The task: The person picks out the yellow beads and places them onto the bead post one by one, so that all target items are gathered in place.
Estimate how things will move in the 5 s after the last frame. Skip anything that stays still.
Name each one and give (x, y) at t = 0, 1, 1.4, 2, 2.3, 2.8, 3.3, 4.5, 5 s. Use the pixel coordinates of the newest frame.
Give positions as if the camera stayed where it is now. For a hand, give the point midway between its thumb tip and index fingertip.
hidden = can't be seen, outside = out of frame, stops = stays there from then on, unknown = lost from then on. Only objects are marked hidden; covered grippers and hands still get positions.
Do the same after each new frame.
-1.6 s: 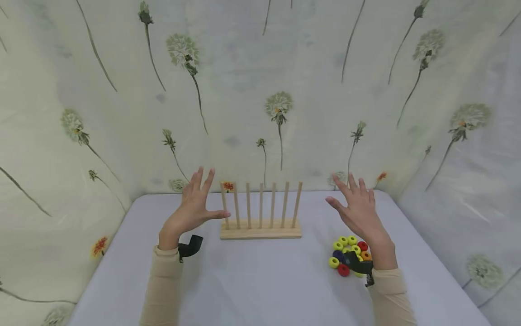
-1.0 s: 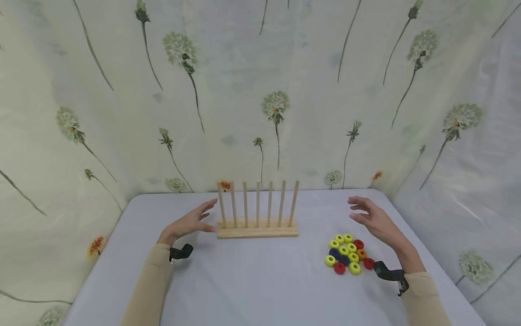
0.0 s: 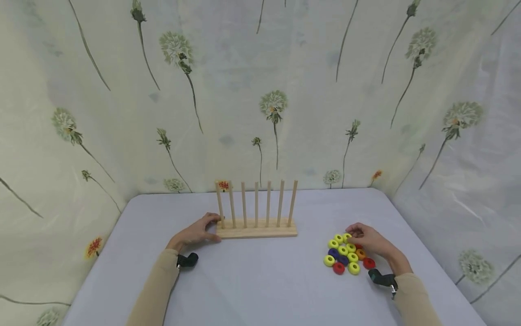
yellow ring bead: (347, 237) (350, 230) (343, 215) (317, 184) (305, 176) (297, 176) (296, 180) (289, 225) (289, 225)
right hand: (352, 233) (355, 228) (347, 212) (324, 184) (313, 177) (305, 176) (304, 180) (322, 197) (343, 222)

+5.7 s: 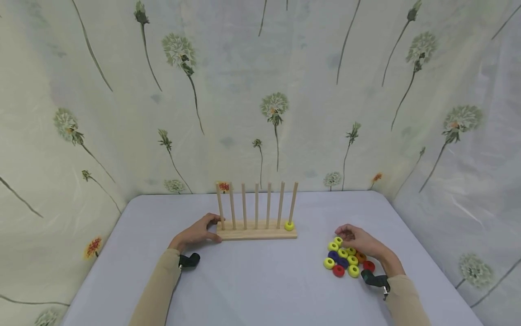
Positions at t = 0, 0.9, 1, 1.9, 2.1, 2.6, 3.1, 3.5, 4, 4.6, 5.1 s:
yellow ring bead: (338, 241) (338, 236) (339, 233) (319, 206) (315, 194) (300, 178) (296, 181) (296, 182) (289, 223) stops
right hand: (344, 236) (343, 234) (344, 230) (325, 204) (321, 192) (307, 178) (303, 180) (303, 181) (303, 183) (326, 205) (356, 234)

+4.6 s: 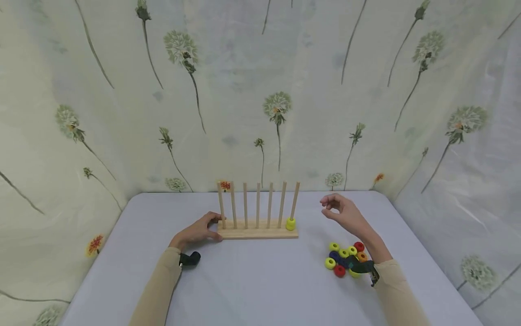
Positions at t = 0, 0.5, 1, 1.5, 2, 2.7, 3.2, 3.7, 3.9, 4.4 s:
yellow ring bead: (352, 251) (352, 251) (352, 251) (349, 246) (349, 245) (341, 231) (319, 195) (302, 179) (299, 178) (296, 187)
right hand: (329, 206) (357, 234) (359, 246) (354, 245) (354, 243) (346, 227) (326, 194) (309, 179) stops

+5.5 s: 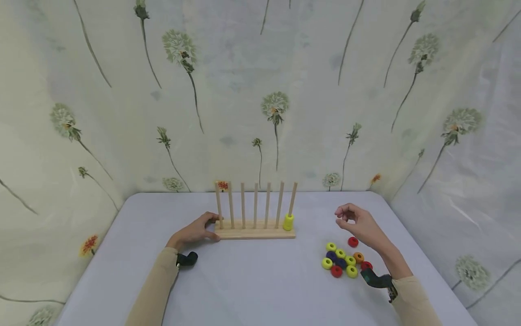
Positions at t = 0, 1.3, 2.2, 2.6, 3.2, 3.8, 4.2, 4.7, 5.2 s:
yellow ring bead: (352, 271) (351, 271) (351, 263) (338, 240) (311, 192) (298, 178) (296, 181) (289, 216) (289, 216)
right hand: (342, 216) (359, 268) (356, 260) (345, 237) (319, 191) (306, 178) (305, 181) (307, 182) (329, 207)

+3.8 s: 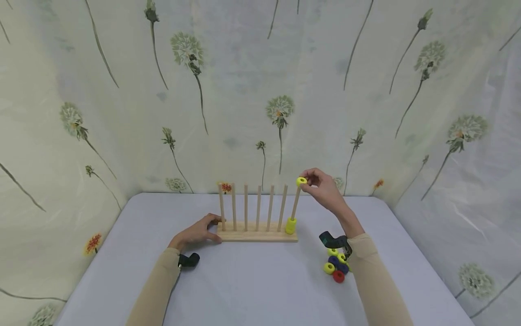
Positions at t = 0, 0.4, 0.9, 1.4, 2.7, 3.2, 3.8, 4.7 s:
yellow ring bead: (302, 181) (299, 184) (292, 219) stops
yellow ring bead: (353, 265) (353, 265) (353, 265) (353, 265) (353, 265) (352, 266) (354, 267) (324, 225)
right hand: (309, 181) (308, 184) (311, 185) (333, 211) (363, 264) (360, 264) (361, 264) (330, 223)

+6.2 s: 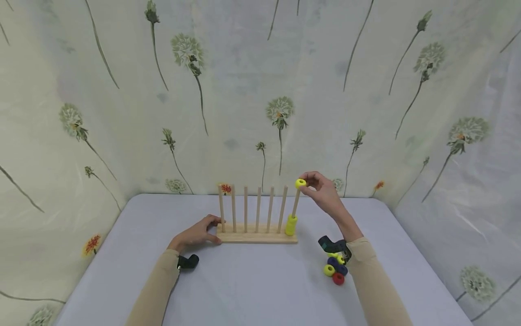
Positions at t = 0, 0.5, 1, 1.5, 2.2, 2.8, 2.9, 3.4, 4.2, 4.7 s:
yellow ring bead: (301, 183) (300, 185) (293, 214) stops
yellow ring bead: (340, 259) (340, 259) (340, 259) (340, 259) (340, 259) (343, 259) (343, 259) (344, 257) (330, 224) (315, 193)
right hand: (309, 183) (308, 185) (311, 187) (335, 218) (351, 251) (349, 255) (349, 256) (350, 254) (336, 221) (321, 192)

